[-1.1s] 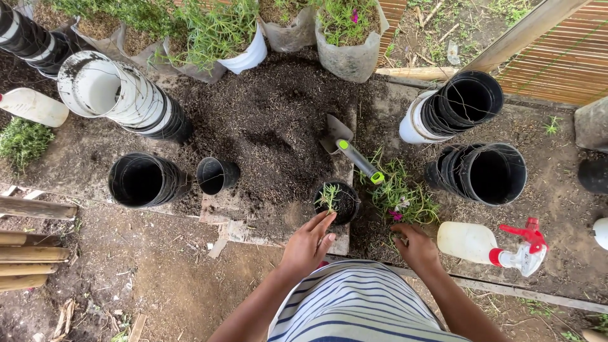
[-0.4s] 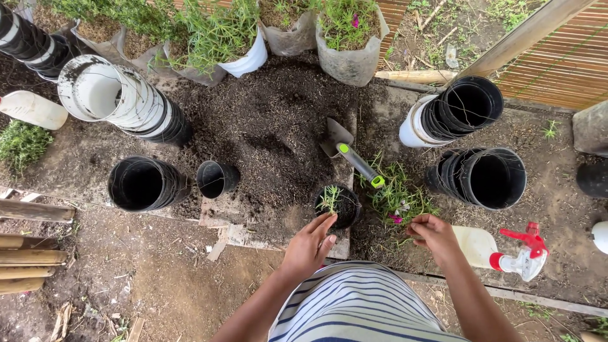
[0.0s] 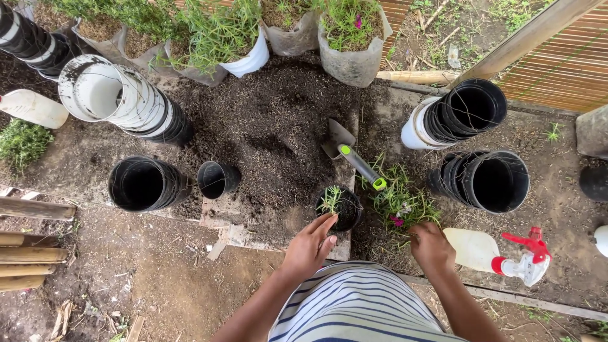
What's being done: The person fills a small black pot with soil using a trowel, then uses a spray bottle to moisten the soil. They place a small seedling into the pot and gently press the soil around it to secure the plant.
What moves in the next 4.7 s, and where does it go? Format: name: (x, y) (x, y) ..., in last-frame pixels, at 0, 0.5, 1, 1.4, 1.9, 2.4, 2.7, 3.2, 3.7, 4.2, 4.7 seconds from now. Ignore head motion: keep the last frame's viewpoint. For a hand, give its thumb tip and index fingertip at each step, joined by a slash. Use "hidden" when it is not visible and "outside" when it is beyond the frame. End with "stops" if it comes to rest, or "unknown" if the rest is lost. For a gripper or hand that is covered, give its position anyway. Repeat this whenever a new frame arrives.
small green plant cutting: (409, 237) (407, 237) (381, 215) (356, 211) (355, 208) (344, 208) (339, 204) (339, 204) (345, 196) (340, 205) (340, 202)
right hand: (412, 239)/(409, 233) (408, 242)/(408, 238) (380, 224)/(375, 217) (357, 215)/(353, 210) (358, 210)/(357, 206) (346, 207)/(341, 205) (351, 208)/(349, 201) (344, 215)/(346, 207) (361, 207)/(358, 207) (349, 208)/(350, 206) (351, 207)/(352, 206)

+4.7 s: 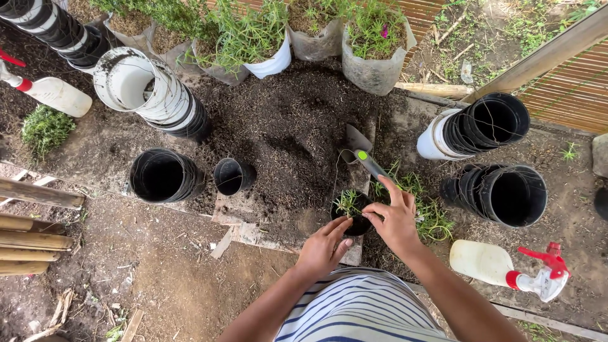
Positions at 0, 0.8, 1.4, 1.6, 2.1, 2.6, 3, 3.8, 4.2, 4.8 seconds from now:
small black plastic pot with wire hanger: (352, 213) (352, 213) (352, 213) (352, 213) (352, 213) (354, 214) (356, 218) (364, 223) (385, 187) (503, 80)
small green plant cutting: (353, 206) (353, 206) (353, 206) (353, 206) (353, 205) (354, 205) (360, 209) (366, 213) (388, 176) (516, 52)
left hand: (351, 240)/(353, 220) (351, 240)/(353, 219) (348, 242)/(348, 230) (330, 228)/(334, 225) (330, 214)/(331, 206) (331, 216)/(331, 213) (333, 215)/(334, 213) (338, 219)/(342, 216) (352, 180)/(356, 176) (455, 43)/(469, 26)
right hand: (364, 212)/(365, 210) (366, 217)/(369, 217) (376, 209)/(383, 196) (375, 209)/(374, 198) (374, 214)/(371, 206) (377, 214)/(372, 209) (383, 222)/(377, 217) (390, 230)/(386, 221) (418, 195)/(416, 182) (567, 84)/(568, 65)

